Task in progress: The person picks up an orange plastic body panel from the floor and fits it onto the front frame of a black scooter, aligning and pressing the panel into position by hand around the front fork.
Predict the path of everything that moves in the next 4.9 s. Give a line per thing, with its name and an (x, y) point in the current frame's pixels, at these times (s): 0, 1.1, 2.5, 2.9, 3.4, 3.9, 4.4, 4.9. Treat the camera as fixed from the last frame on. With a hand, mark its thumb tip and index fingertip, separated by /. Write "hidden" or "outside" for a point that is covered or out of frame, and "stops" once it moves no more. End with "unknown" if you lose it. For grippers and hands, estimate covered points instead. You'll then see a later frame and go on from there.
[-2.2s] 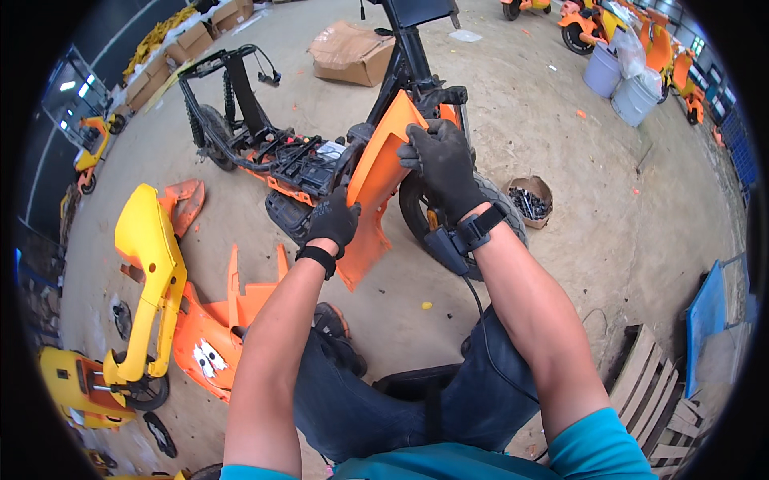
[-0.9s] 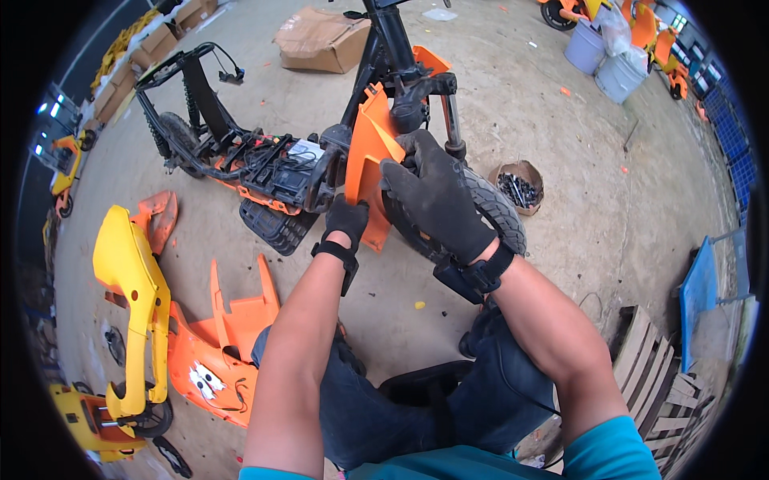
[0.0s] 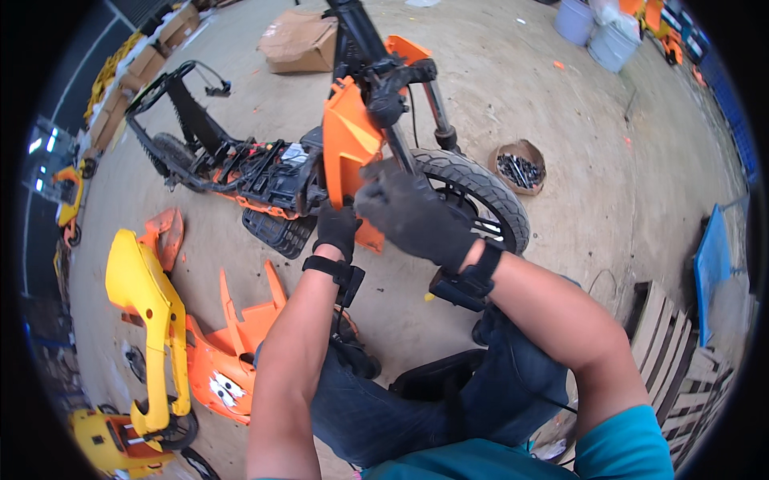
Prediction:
orange plastic inner body panel: (351, 154) (349, 160) (338, 163) (350, 155) (391, 144) (425, 148) (435, 155) (404, 176)
left hand: (351, 196)/(348, 195) (341, 203)/(336, 205) (344, 222)/(334, 203) (350, 199)/(349, 194) (388, 203)/(338, 212) (400, 214)/(349, 215) (392, 213)/(371, 211) (355, 225)/(344, 219)
right hand: (366, 203)/(368, 183) (422, 54)/(408, 67) (418, 75)/(415, 55) (433, 73)/(430, 53) (438, 82)/(430, 73) (464, 71)/(464, 53) (466, 70)/(460, 60) (462, 98)/(453, 91)

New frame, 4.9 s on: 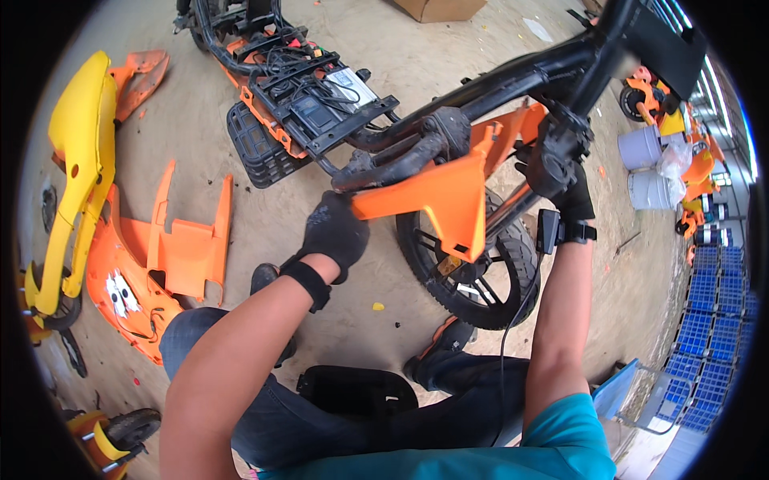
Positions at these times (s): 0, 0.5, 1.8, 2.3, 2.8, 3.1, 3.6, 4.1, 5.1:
orange plastic inner body panel: (442, 192) (372, 219) (394, 286) (369, 338) (357, 284) (321, 273) (336, 230) (375, 222) (399, 191)
left hand: (361, 212)/(350, 194) (317, 280)/(310, 263) (411, 361)/(398, 335) (295, 336)/(264, 307) (279, 322)/(281, 251) (236, 328)/(239, 278) (324, 332)/(322, 265) (387, 305)/(397, 243) (389, 252)/(374, 238)
right hand: (541, 160)/(537, 145) (588, 156)/(570, 144) (389, 321)/(423, 285) (423, 338)/(430, 308) (477, 298)/(474, 254) (420, 278)/(429, 237) (400, 212)/(401, 207) (399, 211)/(414, 191) (380, 268)/(387, 250)

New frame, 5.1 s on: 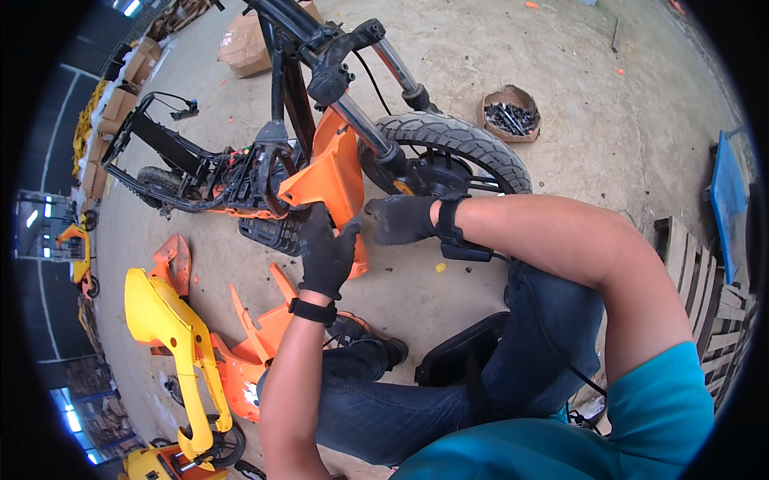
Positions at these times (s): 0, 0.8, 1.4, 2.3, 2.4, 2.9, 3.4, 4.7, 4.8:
orange plastic inner body panel: (334, 180) (339, 176) (311, 177) (312, 169) (312, 170) (306, 146) (312, 158) (337, 166) (338, 159)
left hand: (357, 220)/(336, 221) (359, 211)/(335, 230) (334, 214)/(315, 222) (336, 211)/(322, 213) (334, 215)/(321, 216) (330, 196)/(317, 187) (328, 192)/(304, 185) (353, 207)/(333, 204) (355, 197)/(335, 195)
right hand: (376, 236)/(378, 221) (384, 270)/(382, 249) (393, 215)/(397, 193) (469, 157)/(472, 140) (469, 158)/(471, 143) (468, 159)/(467, 143) (468, 152)/(483, 123) (340, 258)/(340, 245) (341, 256)/(340, 242)

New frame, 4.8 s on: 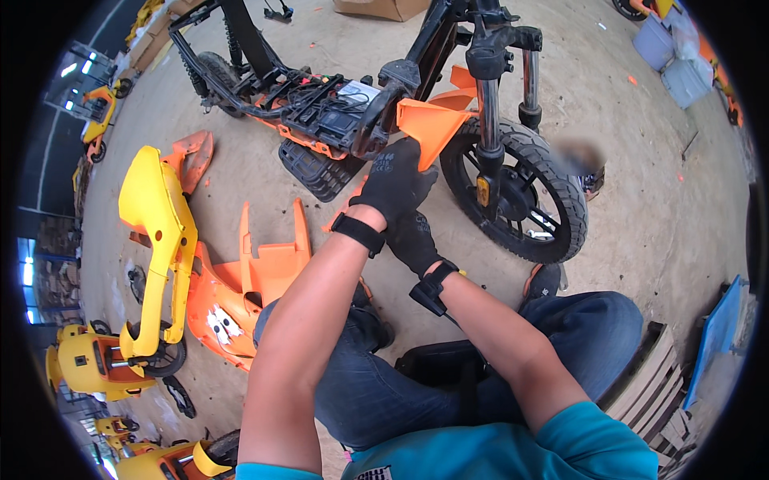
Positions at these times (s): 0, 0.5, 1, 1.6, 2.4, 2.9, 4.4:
orange plastic inner body panel: (429, 130) (438, 124) (424, 118) (424, 115) (427, 110) (429, 98) (421, 105)
left hand: (436, 173)/(416, 162) (450, 164)/(427, 154) (442, 162)/(415, 156) (434, 140)/(419, 120) (431, 136)/(410, 129) (436, 135)/(416, 117) (425, 116)/(400, 114)
right hand: (382, 222)/(386, 208) (396, 213)/(403, 202) (394, 213)/(401, 198) (378, 209)/(391, 193) (367, 192)/(390, 152) (383, 180)/(385, 159) (355, 176)/(371, 148)

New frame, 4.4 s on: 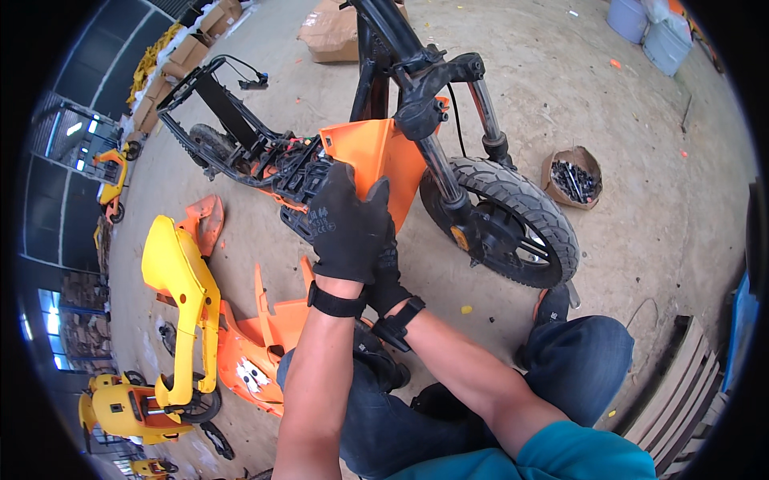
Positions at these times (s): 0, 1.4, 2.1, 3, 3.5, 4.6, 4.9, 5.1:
orange plastic inner body panel: (384, 166) (400, 138) (399, 141) (369, 238) (358, 242) (413, 156) (403, 167) (373, 223)
left hand: (382, 181)/(357, 186) (407, 151)/(360, 129) (413, 153)/(361, 133) (399, 141)/(372, 126) (391, 146)/(364, 142) (387, 144)/(363, 140) (386, 136)/(361, 132) (383, 124)/(362, 140)
right hand: (339, 241)/(352, 211) (379, 209)/(401, 177) (382, 175)/(401, 152) (355, 275)/(362, 257) (440, 244)/(449, 220) (393, 198)/(405, 177) (384, 190)/(403, 170) (370, 197)/(392, 172)

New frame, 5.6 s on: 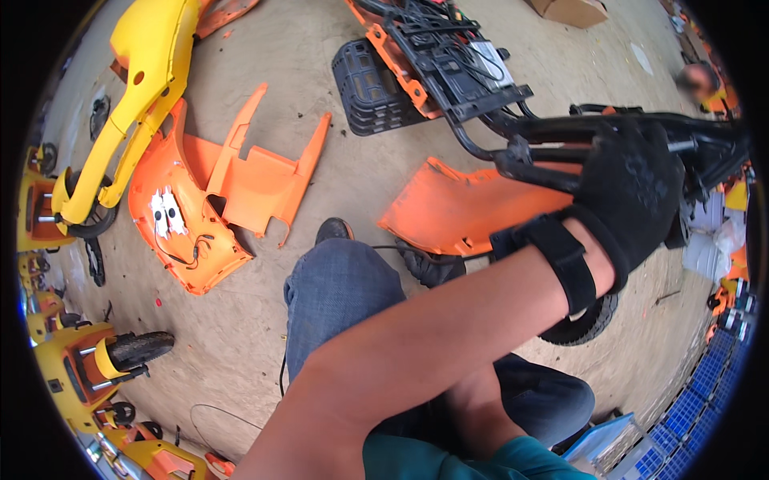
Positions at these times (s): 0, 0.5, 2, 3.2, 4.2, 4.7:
orange plastic inner body panel: (487, 206) (484, 193) (556, 132) (554, 132) (545, 125) (551, 134)
left hand: (654, 175)/(648, 155) (650, 186)/(641, 175) (601, 181)/(614, 169) (624, 209)/(616, 196) (576, 213)/(585, 209) (574, 200)/(584, 187)
right hand: (443, 240)/(452, 231) (420, 269)/(424, 265) (469, 176)/(460, 170) (469, 174)/(458, 167) (464, 162)/(451, 156) (458, 168)/(444, 161)

